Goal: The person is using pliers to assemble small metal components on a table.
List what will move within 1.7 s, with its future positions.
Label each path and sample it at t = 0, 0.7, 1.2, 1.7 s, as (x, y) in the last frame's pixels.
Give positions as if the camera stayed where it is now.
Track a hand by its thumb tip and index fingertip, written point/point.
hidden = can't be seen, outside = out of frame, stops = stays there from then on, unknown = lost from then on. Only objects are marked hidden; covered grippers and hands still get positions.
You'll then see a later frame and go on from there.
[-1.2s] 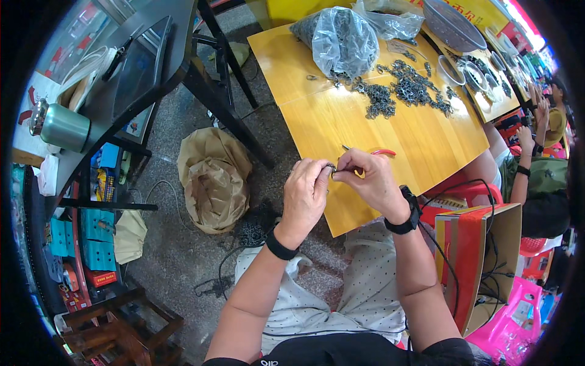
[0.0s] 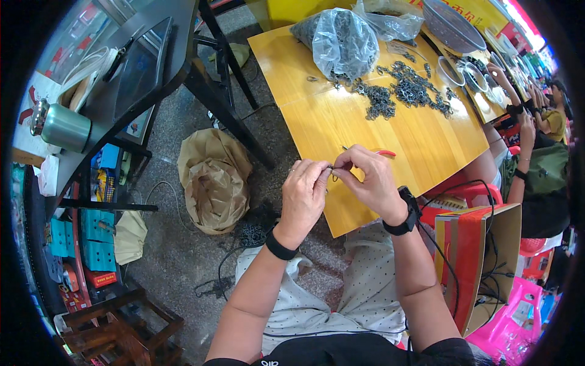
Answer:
small dark metal clasp and ring assembly: (333, 172) (331, 167) (332, 173) (323, 178)
right hand: (337, 172)/(342, 166) (338, 170)/(341, 165) (340, 170)/(345, 158) (370, 157)/(372, 145)

